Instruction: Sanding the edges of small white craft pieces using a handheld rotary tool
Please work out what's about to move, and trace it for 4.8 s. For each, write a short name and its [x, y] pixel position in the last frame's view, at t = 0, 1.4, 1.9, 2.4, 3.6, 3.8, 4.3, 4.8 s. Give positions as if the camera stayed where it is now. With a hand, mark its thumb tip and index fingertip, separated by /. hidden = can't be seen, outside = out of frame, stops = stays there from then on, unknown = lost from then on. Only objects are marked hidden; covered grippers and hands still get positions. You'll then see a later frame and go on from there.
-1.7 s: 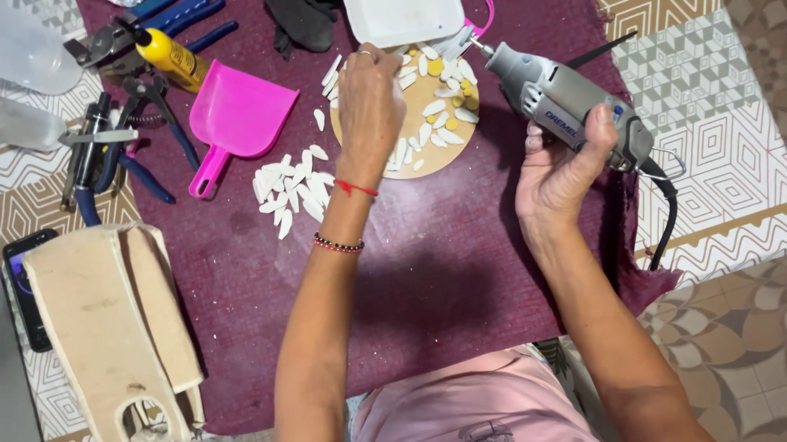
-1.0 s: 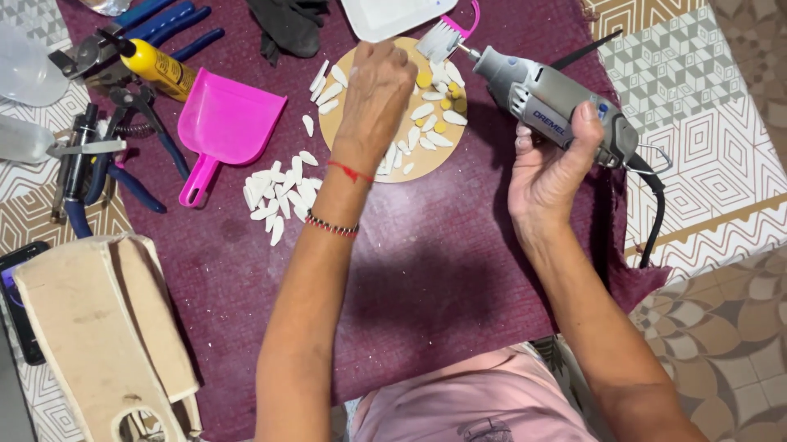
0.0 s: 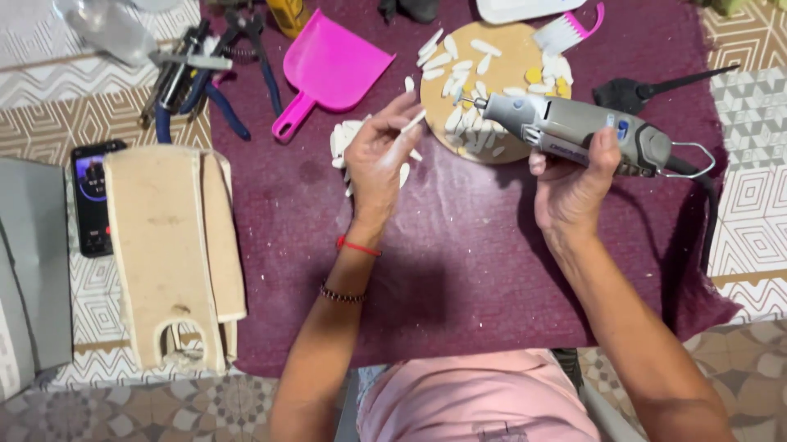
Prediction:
gray Dremel rotary tool: [578, 129] [559, 143] [571, 141] [569, 142] [543, 148] stops
small white petal-shaped piece: [416, 119] [408, 143] [420, 143] [426, 147] [416, 156] stops
left hand: [420, 125]/[412, 123] [405, 146]/[398, 133] [414, 153]/[415, 164] [417, 150]/[414, 160] [413, 157]/[409, 140] stops
right hand: [614, 128]/[581, 111] [562, 144]/[552, 135] [572, 144]/[564, 138] [577, 143]/[560, 140] [544, 143]/[547, 135] stops

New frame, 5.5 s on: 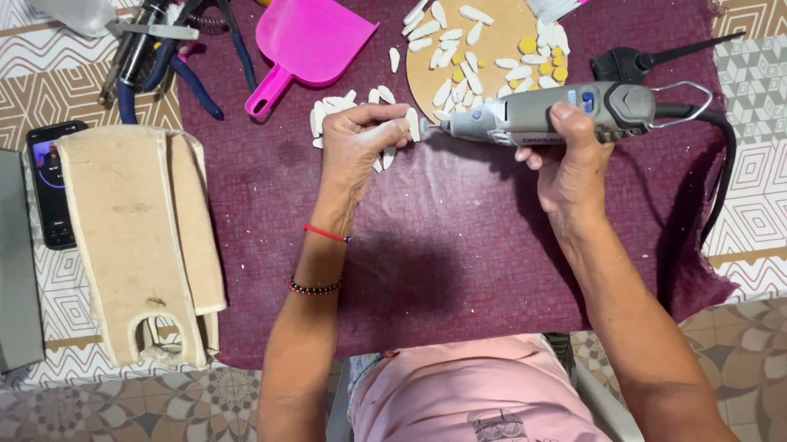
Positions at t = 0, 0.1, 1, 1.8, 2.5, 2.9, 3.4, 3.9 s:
left hand: [409, 126]/[402, 107] [409, 126]/[404, 107] [416, 137]/[412, 120] [414, 137]/[412, 118] [402, 122]/[398, 110] [402, 122]/[398, 108] [399, 121]/[395, 108] [395, 119]/[391, 107]
right hand: [556, 106]/[550, 103] [555, 105]/[551, 102] [564, 99]/[562, 96] [561, 96]/[558, 96] [532, 121]/[535, 118] [529, 118]/[530, 119] stops

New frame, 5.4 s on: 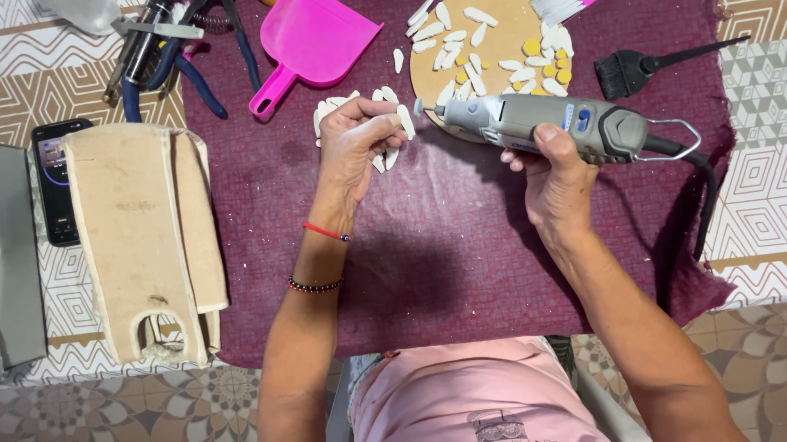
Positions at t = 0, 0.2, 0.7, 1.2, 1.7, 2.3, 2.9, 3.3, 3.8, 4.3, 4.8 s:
left hand: [398, 122]/[395, 110] [401, 124]/[399, 111] [405, 127]/[403, 114] [404, 125]/[401, 112] [403, 125]/[399, 111] [398, 122]/[395, 108] [394, 119]/[390, 106] [385, 107]/[377, 85] [390, 114]/[386, 102] stops
right hand: [540, 126]/[540, 125] [534, 127]/[534, 126] [538, 119]/[537, 122] [538, 123]/[533, 123] [536, 124]/[533, 123] [536, 123]/[530, 126] [534, 124]/[524, 129] [535, 131]/[519, 126] [544, 119]/[542, 117] stops

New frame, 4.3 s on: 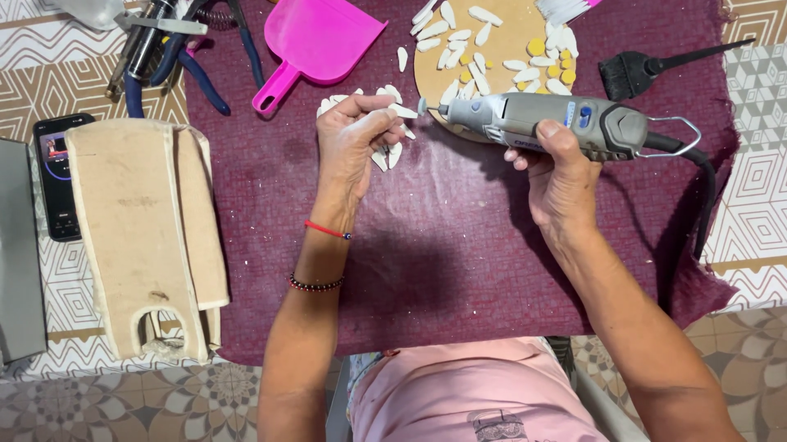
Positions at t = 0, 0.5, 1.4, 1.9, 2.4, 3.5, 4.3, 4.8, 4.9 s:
small white petal-shaped piece: [403, 112] [403, 112] [402, 112] [400, 110] [393, 107] [420, 120] stops
left hand: [395, 115]/[392, 100] [395, 115]/[392, 99] [393, 115]/[390, 98] [392, 114]/[388, 97] [393, 117]/[386, 113] [417, 128]/[413, 115] stops

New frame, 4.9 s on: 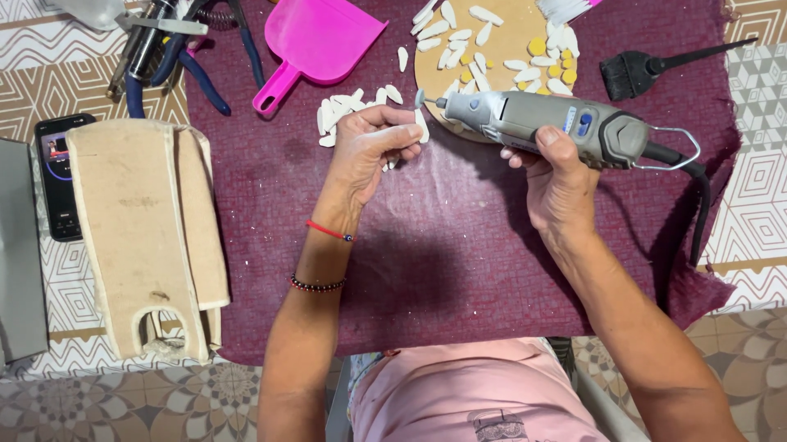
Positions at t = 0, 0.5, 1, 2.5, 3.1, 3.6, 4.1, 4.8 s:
small white petal-shaped piece: [422, 125] [421, 126] [421, 126] [413, 114] [408, 111] [404, 109] [393, 105] [406, 115]
left hand: [420, 132]/[417, 118] [419, 132]/[415, 119] [418, 132]/[416, 118] [411, 121]/[406, 110] [404, 115]/[399, 108] [399, 112]/[394, 106] [395, 109]/[394, 90] [403, 115]/[396, 104]
right hand: [542, 128]/[537, 130] [542, 129]/[540, 132] [544, 127]/[535, 133] [541, 125]/[531, 135] [541, 127]/[532, 133] [538, 129]/[529, 135] [557, 126]/[550, 119] [535, 126]/[534, 128]

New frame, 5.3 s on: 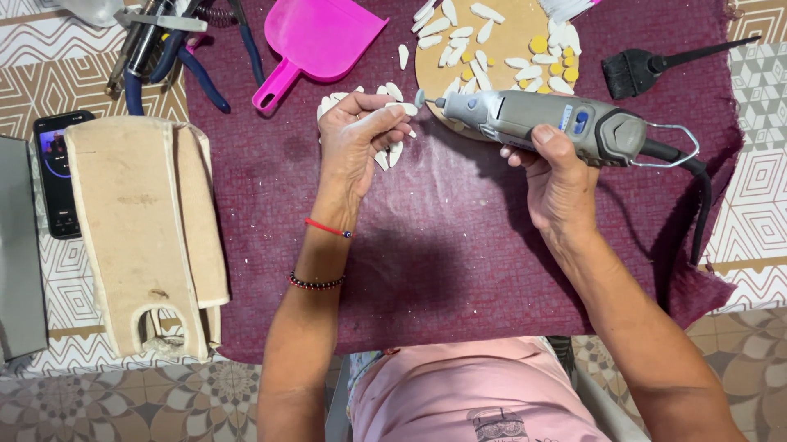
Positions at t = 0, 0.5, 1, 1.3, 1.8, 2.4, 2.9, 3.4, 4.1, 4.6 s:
gray Dremel rotary tool: [547, 123] [543, 125] [568, 119] [562, 119] [574, 111] [568, 119] [558, 123] stops
small white petal-shaped piece: [403, 109] [400, 106] [408, 98] [416, 101] [403, 101] [411, 103] stops
left hand: [400, 109]/[391, 101] [397, 106]/[388, 100] [401, 105]/[392, 103] [415, 104]/[408, 108] [405, 102]/[378, 83] [416, 110]/[398, 102] [419, 111]/[406, 113] stops
right hand: [538, 124]/[533, 131] [535, 127]/[529, 132] [560, 117]/[557, 120] [549, 126]/[553, 123] [554, 111]/[571, 98] [559, 114]/[553, 122] [549, 118]/[550, 118] [545, 117]/[549, 120] [550, 116]/[543, 123] [548, 118]/[543, 124]

